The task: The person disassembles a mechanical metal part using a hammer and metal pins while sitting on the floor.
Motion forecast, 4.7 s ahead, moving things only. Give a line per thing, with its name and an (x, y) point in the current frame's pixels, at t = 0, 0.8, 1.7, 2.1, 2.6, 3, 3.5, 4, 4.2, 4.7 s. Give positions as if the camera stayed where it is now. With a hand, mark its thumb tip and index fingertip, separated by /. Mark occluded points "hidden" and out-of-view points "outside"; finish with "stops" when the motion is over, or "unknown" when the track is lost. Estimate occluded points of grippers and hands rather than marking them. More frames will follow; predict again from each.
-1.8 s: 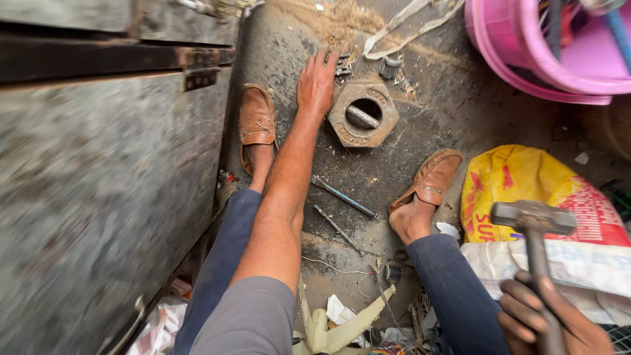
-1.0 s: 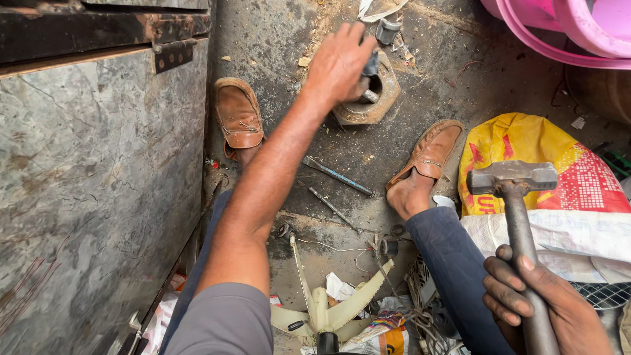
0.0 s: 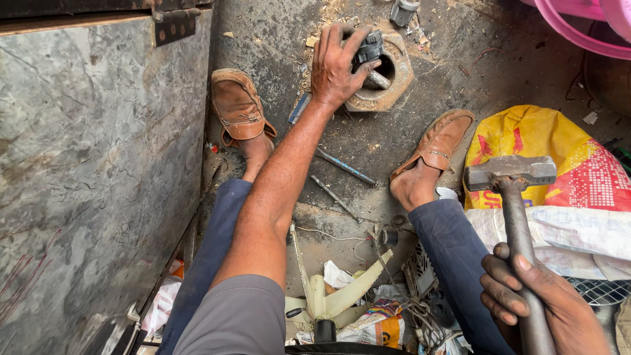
metal-handled hammer: (516, 222) (385, 246) (361, 252) (368, 248) (369, 253) (372, 251) stops
small gray metal part with wires: (368, 46) (385, 159) outside outside (324, 350) (329, 335) (326, 328) (327, 344) (328, 335) (328, 336)
left hand: (379, 66)/(366, 26) (342, 153)/(413, 100) outside outside (260, 347)/(332, 318) (266, 338)/(351, 309) (264, 326)/(352, 307) (265, 341)/(352, 321) (266, 329)/(351, 312) (268, 331)/(355, 309)
right hand: (523, 258)/(497, 254) (372, 238)/(375, 241) (349, 232)/(343, 240) (356, 230)/(351, 237) (357, 235)/(352, 243) (360, 234)/(355, 242) (361, 234)/(355, 240) (361, 233)/(357, 235) stops

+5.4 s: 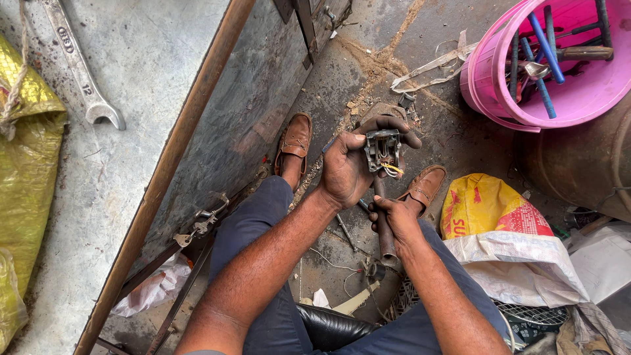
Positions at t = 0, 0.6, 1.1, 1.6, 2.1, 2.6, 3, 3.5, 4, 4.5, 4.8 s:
metal-handled hammer: (383, 212) (383, 213) (383, 213) (383, 213) (383, 213) (383, 213) (383, 214) (396, 204) (458, 199) (453, 197) (450, 195)
small gray metal part with wires: (384, 150) (386, 138) (384, 136) (384, 145) (385, 149) (386, 150) (384, 152) (380, 139) (379, 138) (389, 127) (386, 130)
left hand: (360, 136)/(402, 126) (361, 128)/(403, 122) (362, 126)/(405, 126) (364, 131)/(401, 123) (365, 138)/(404, 124) (368, 138)/(399, 129) (365, 142)/(400, 128) (374, 129)/(382, 122) (376, 137)/(370, 133) (381, 129)/(378, 121) (380, 133)/(377, 126)
right hand: (377, 195)/(373, 202) (377, 196)/(372, 203) (378, 196)/(373, 203) (377, 196)/(373, 204) (377, 197)/(373, 203) (378, 196)/(374, 203) (378, 197)/(374, 204) (394, 194)/(388, 197) (458, 193)/(446, 197) (459, 205)/(442, 205) (458, 203)/(439, 206)

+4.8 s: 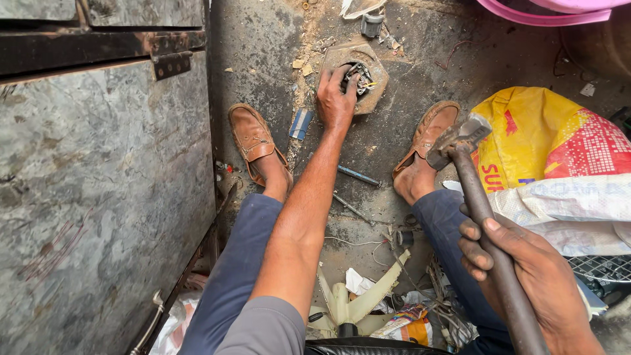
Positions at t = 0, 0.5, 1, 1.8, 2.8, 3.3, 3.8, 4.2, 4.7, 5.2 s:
metal-handled hammer: (476, 199) (488, 204) (487, 209) (559, 204) (543, 201) (538, 198) (540, 197) (536, 198) (526, 197) (489, 192)
blue steel chisel: (351, 174) (351, 174) (351, 174) (424, 126) (405, 93) (404, 92) (405, 96) (403, 98) (389, 108) (377, 114)
left hand: (356, 79)/(348, 70) (325, 112)/(310, 112) (362, 182)/(349, 171) (470, 131)/(446, 136) (456, 91)/(434, 95) (454, 92)/(433, 93) (454, 98)/(435, 93) (451, 99)/(433, 99) (431, 113)/(423, 111) (426, 117)/(407, 123)
right hand: (492, 220)/(463, 215) (504, 222)/(476, 220) (507, 227)/(477, 220) (582, 234)/(535, 221) (574, 222)/(527, 214) (573, 223)/(526, 217) (572, 218)/(526, 213) (569, 219)/(524, 215) (555, 217)/(514, 213) (499, 233)/(483, 226)

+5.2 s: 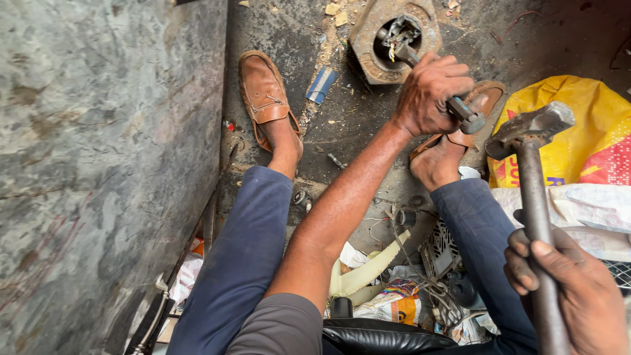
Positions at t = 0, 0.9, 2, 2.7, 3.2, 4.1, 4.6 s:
metal-handled hammer: (534, 197) (475, 217) (468, 189) (558, 236) (535, 217) (523, 213) (516, 207)
small gray metal part with wires: (401, 35) (401, 35) (401, 35) (401, 35) (411, 45) (407, 41) hidden
blue steel chisel: (437, 86) (432, 86) (434, 91) (378, 29) (378, 42) (374, 41) (373, 46)
left hand: (483, 99)/(454, 100) (470, 92)/(447, 97) (467, 94)/(452, 95) (405, 19)/(402, 20) (402, 42)/(403, 21) (397, 31)/(387, 22) (411, 25)/(398, 24)
right hand: (540, 244)/(514, 230) (467, 227)/(453, 218) (470, 199)/(454, 189) (540, 254)/(524, 264) (516, 225)/(523, 245) (501, 224)/(506, 238) (494, 222)/(500, 233)

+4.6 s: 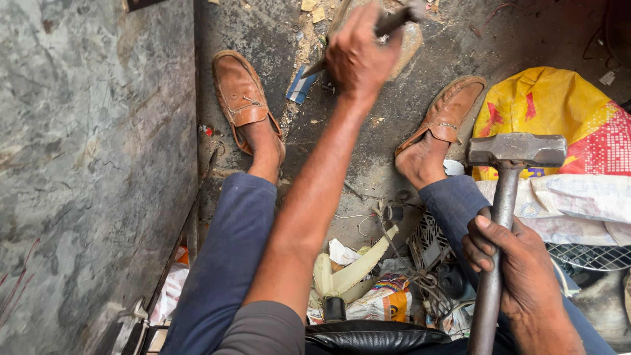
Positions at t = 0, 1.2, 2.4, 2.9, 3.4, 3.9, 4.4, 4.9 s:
metal-handled hammer: (504, 205) (511, 206) (480, 169) (476, 170) (502, 169) (504, 179) (525, 183) (483, 169)
blue steel chisel: (363, 40) (440, 76) (430, 73) (430, 67) (432, 74) (429, 89) (420, 71) (421, 75)
left hand: (401, 20)/(388, 18) (493, 78)/(461, 83) (468, 62)/(446, 79) (470, 74)/(454, 73) (468, 75)/(452, 73) (468, 71)/(453, 76) (463, 65)/(445, 79) (455, 78)/(439, 84)
right hand: (482, 220)/(488, 230) (490, 218)/(493, 227) (476, 190)/(460, 192) (470, 184)/(471, 189) (482, 184)/(471, 186) (486, 201)/(478, 205) (496, 200)/(488, 206) (477, 197)/(465, 197)

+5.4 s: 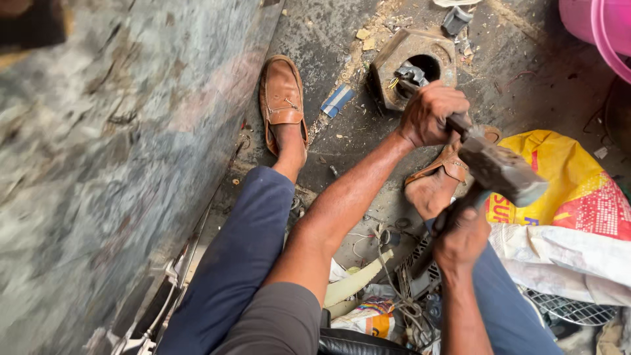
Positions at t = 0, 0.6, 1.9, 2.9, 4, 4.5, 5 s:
metal-handled hammer: (476, 199) (582, 283) (531, 249) (539, 248) (538, 241) (528, 239) (523, 240)
small gray metal part with wires: (409, 76) (409, 76) (431, 68) (421, 61) stops
blue steel chisel: (439, 110) (465, 128) (402, 66) (438, 111) (467, 102) (471, 108) (465, 104)
left hand: (464, 127)/(451, 122) (498, 143)/(481, 141) (411, 66)/(410, 54) (476, 107)/(458, 110) (504, 106)/(478, 116) (513, 131)/(490, 117) (498, 129)/(484, 111)
right hand: (469, 212)/(457, 216) (597, 306)/(541, 291) (524, 257)/(500, 259) (532, 256)/(508, 258) (529, 252)/(508, 261) (518, 250)/(502, 259) (513, 249)/(500, 260)

